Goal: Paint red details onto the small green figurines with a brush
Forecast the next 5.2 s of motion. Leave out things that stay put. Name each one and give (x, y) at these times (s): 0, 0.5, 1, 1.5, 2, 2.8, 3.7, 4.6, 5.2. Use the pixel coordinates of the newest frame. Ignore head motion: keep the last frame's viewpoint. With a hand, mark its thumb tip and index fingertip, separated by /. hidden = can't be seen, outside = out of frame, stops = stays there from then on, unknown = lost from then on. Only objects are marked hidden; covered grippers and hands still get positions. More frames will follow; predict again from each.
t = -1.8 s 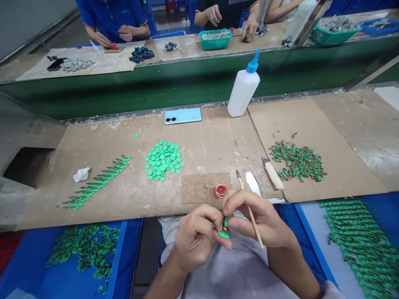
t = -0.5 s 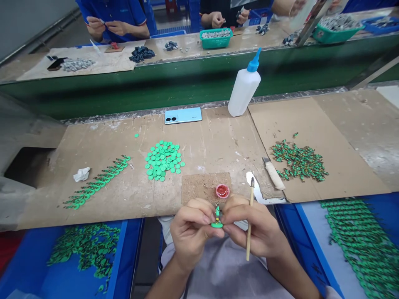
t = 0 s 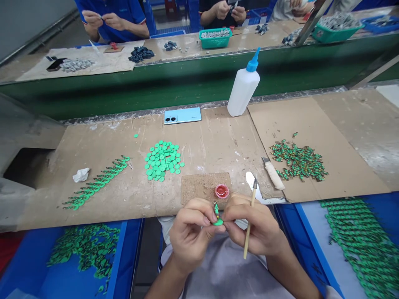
wooden-handled brush: (250, 218) (251, 218) (250, 214) (251, 217) (252, 218) (249, 219) (250, 213) (248, 203) (248, 203)
green figurine on round base: (218, 216) (218, 215) (216, 216) (217, 216) (217, 215) (215, 218) (171, 193) (133, 170) (131, 169)
left hand: (226, 228)/(209, 228) (224, 225)/(207, 227) (219, 220)/(202, 233) (224, 224)/(204, 229) (226, 225)/(199, 229) (214, 221)/(195, 238) (169, 194)/(158, 216) (136, 178)/(142, 175) (137, 178)/(143, 173)
right hand: (224, 220)/(222, 226) (224, 220)/(223, 226) (223, 221)/(224, 219) (224, 222)/(224, 228) (224, 223)/(224, 228) (223, 222)/(221, 228) (226, 213)/(223, 220) (225, 207)/(224, 210) (225, 205)/(224, 208)

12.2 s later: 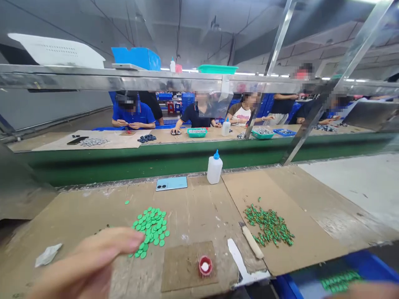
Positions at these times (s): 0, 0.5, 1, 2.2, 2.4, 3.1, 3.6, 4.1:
wooden-handled brush: hidden (278, 230) (273, 243) (277, 243) (280, 244) stops

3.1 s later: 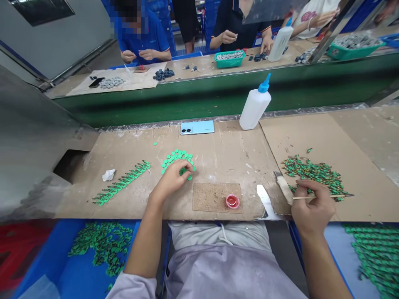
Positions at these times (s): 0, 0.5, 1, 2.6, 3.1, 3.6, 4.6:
wooden-handled brush: (322, 197) (322, 197) (321, 198) hidden hidden (308, 199) (320, 193)
left hand: (187, 172)/(190, 175) (183, 176)/(187, 176) (179, 195)/(182, 190) (135, 226)/(136, 246) (129, 225)/(143, 229) (157, 202)/(161, 201) (185, 186)/(184, 183)

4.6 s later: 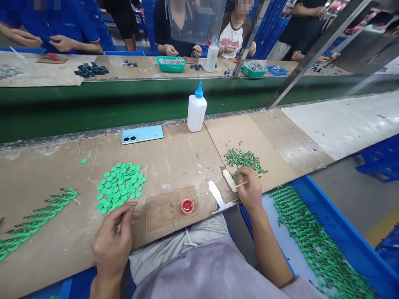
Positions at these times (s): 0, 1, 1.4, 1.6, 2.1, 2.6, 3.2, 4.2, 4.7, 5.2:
wooden-handled brush: (251, 179) (245, 176) (248, 177) (227, 186) (218, 188) (233, 198) (209, 200) (210, 238) (210, 263) (224, 211)
round green disc base: (133, 205) (137, 221) (143, 234) (145, 235) (161, 225) (163, 219) (163, 228) (171, 245) (166, 239) (162, 234)
small green figurine without base: hidden hidden hidden (209, 184) (206, 191) (203, 199) stops
left hand: (131, 209)/(131, 206) (141, 224)/(139, 217) (141, 238)/(144, 230) (147, 241)/(149, 229) (157, 224)/(165, 221) (165, 221)/(168, 210) (165, 228)/(168, 221) (181, 241)/(191, 231) (180, 245)/(199, 242) (168, 233)/(173, 225)
right hand: (242, 175)/(237, 172) (235, 174)/(231, 173) (234, 174)/(232, 172) (215, 185)/(213, 184) (205, 191)/(205, 193) (216, 192)/(211, 193) (193, 202)/(194, 206) unknown

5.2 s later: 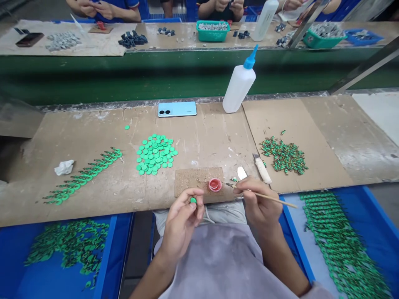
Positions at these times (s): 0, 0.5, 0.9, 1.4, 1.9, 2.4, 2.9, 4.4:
wooden-handled brush: (261, 195) (242, 185) (243, 220) (260, 205) (239, 178) (231, 177) (230, 177) hidden
round green disc base: (193, 200) (197, 203) (204, 205) (200, 200) (196, 207) (195, 202) (198, 203) (206, 206)
left hand: (199, 201)/(202, 195) (204, 203)/(204, 195) (203, 201)/(210, 201) (207, 201)/(207, 197) (202, 209)/(197, 207) (201, 205)/(203, 195) (203, 206)/(204, 199) (213, 210)/(209, 204)
right hand: (241, 192)/(234, 191) (226, 182)/(224, 188) (228, 205)/(216, 195) (242, 199)/(235, 198) (226, 177)/(223, 184) (220, 176)/(218, 186) (219, 177)/(218, 187) unknown

